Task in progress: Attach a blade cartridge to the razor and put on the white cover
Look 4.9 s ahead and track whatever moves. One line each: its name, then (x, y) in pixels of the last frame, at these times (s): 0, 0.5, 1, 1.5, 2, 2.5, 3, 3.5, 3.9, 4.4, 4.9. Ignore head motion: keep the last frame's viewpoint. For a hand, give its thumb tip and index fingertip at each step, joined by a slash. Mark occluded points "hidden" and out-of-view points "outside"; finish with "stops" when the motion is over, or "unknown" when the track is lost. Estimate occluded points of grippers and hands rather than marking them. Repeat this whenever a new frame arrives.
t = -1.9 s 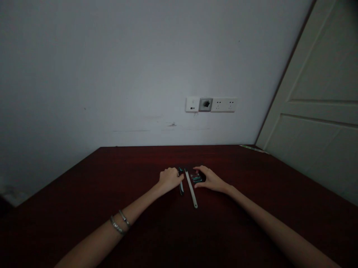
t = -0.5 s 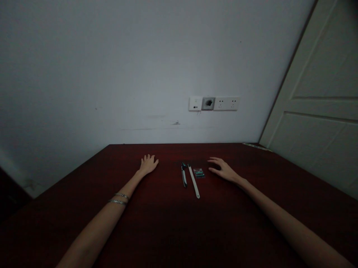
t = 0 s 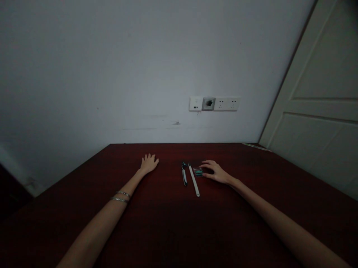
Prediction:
gray and black razor handle: (184, 175) (184, 175) (184, 175) (184, 175) (184, 175) (184, 176) (184, 175) (186, 161) (193, 163) (194, 167) (196, 172)
green razor blade cartridge: (183, 164) (183, 164) (183, 164) (183, 164) (183, 164) (184, 164) (184, 163) (189, 149) (195, 151) (194, 152) (191, 156)
left hand: (158, 159)/(154, 155) (158, 159)/(154, 155) (158, 159)/(154, 156) (157, 159)/(155, 156) (163, 157)/(163, 155) (187, 173)/(181, 175) (186, 176)/(182, 176) (188, 163)/(184, 167) (194, 166)/(190, 169) (184, 145)/(184, 152) (183, 145)/(193, 150)
right hand: (203, 175)/(200, 168) (209, 165)/(206, 160) (220, 164)/(218, 161) (220, 165)/(218, 161) (220, 165)/(218, 161) (220, 165)/(219, 161) (220, 165)/(219, 161) (207, 157)/(203, 155) (194, 159)/(189, 158) (193, 159)/(192, 161) (191, 162)/(192, 166)

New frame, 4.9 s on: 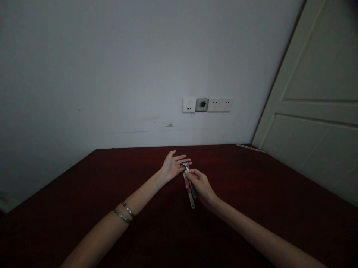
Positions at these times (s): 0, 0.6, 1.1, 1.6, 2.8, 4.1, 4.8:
gray and black razor handle: (191, 181) (189, 185) (190, 185) (190, 184) (194, 162) (177, 160) (175, 161)
green razor blade cartridge: (185, 163) (183, 170) (182, 171) (168, 169) hidden (168, 174) (168, 174)
white toothbrush: (190, 197) (190, 197) (190, 197) (190, 197) (190, 197) (187, 187) (201, 148)
left hand: (176, 151)/(187, 156) (178, 156)/(192, 160) (178, 157)/(192, 160) (170, 158)/(177, 162) (185, 167)/(184, 170) (183, 159)/(182, 162) (180, 162)/(180, 163)
right hand: (185, 171)/(186, 175) (185, 175)/(187, 183) (186, 174)/(188, 184) (186, 173)/(187, 182) (191, 158)/(189, 157) (187, 186)/(186, 179) (204, 154)/(197, 146)

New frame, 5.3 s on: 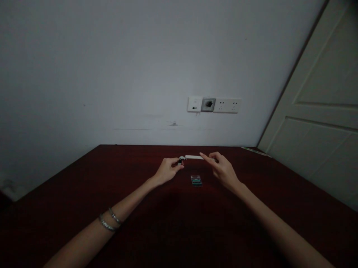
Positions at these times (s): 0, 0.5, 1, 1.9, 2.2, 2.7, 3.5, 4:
gray and black razor handle: (180, 162) (182, 165) (184, 170) stops
white toothbrush: (201, 158) (208, 159) (204, 157) (206, 160) (203, 161) (208, 160) (200, 182) (202, 177)
left hand: (183, 166)/(184, 167) (187, 168)/(186, 171) (192, 169)/(188, 172) (192, 169)/(188, 175) (193, 170)/(188, 175) (190, 168)/(187, 173) (193, 169)/(190, 173) (194, 169)/(190, 174)
right hand: (215, 165)/(200, 154) (218, 166)/(205, 156) (216, 165)/(204, 154) (216, 168)/(205, 156) (215, 168)/(203, 158) (217, 168)/(205, 157) (200, 181)/(198, 186) (198, 183)/(197, 189)

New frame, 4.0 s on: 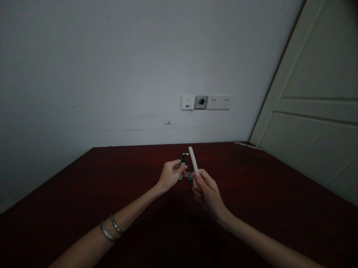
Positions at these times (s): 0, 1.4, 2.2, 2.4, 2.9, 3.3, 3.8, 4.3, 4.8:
gray and black razor handle: (182, 167) (182, 166) (182, 162) (177, 159) (175, 159) (177, 163) (175, 163) (171, 156) (174, 161)
white toothbrush: (196, 172) (192, 176) (185, 186) (199, 163) (196, 171) (198, 169) (199, 170) (205, 160) (199, 153)
left hand: (189, 166)/(186, 171) (189, 166)/(186, 170) (186, 164)/(186, 167) (178, 160)/(182, 159) (174, 159)/(180, 159) (174, 161)/(179, 161) (172, 162)/(179, 160) (173, 159)/(175, 159) (179, 159)/(177, 163)
right hand: (194, 179)/(192, 184) (190, 177)/(188, 183) (186, 183)/(183, 189) (198, 166)/(194, 169) (196, 172)/(198, 178) (197, 170)/(198, 177) (196, 171)/(198, 177) (204, 161)/(205, 166) (197, 153)/(198, 157)

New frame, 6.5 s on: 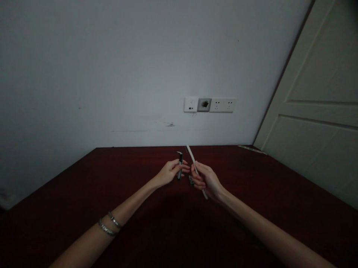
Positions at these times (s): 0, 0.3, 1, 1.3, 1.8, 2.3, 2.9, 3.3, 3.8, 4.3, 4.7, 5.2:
white toothbrush: (196, 170) (195, 173) (196, 171) (193, 176) (192, 176) (196, 171) (196, 175) (199, 171) (198, 173) (207, 165) (208, 164) (199, 171)
left hand: (186, 165)/(188, 165) (186, 162)/(187, 164) (187, 165)/(186, 165) (186, 166)/(187, 165) (186, 167)/(188, 167) (186, 168)/(188, 166) (183, 165)/(186, 163) (174, 161)/(181, 160) stops
right hand: (194, 163)/(193, 171) (193, 168)/(192, 176) (193, 170)/(191, 176) (192, 172)/(190, 178) (189, 172)/(188, 180) (192, 173)/(191, 182) (195, 175)/(193, 180) (200, 172)/(200, 176) (199, 174)/(200, 178) (203, 168)/(202, 171) (204, 166)/(204, 169) (200, 169)/(199, 173)

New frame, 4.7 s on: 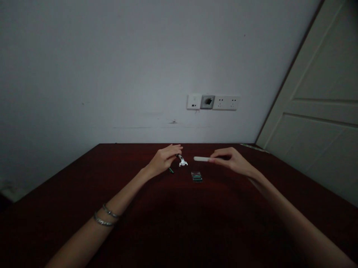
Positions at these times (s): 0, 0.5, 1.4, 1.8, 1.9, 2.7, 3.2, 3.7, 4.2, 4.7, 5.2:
gray and black razor handle: (181, 159) (183, 160) (189, 166) (190, 168) (189, 166) (187, 164) (185, 164) (184, 160) (181, 158) stops
white toothbrush: (211, 160) (202, 166) (207, 153) (207, 152) (210, 151) (213, 149) (198, 171) (199, 164) (194, 170) (197, 163) (194, 169)
left hand: (176, 156)/(184, 155) (178, 158)/(184, 156) (195, 163)/(192, 165) (196, 166)/(193, 167) (196, 165)/(192, 167) (192, 164)/(192, 164) (190, 162)/(192, 164) (189, 160)/(190, 162) (188, 157)/(187, 156) stops
right hand: (207, 162)/(207, 165) (204, 165)/(202, 168) (206, 153)/(206, 155) (206, 153)/(206, 153) (207, 152)/(207, 152) (211, 150)/(210, 152) (195, 160)/(195, 169) (194, 158)/(194, 168) (192, 159)/(191, 167) (193, 159)/(192, 167) (192, 163)/(191, 171)

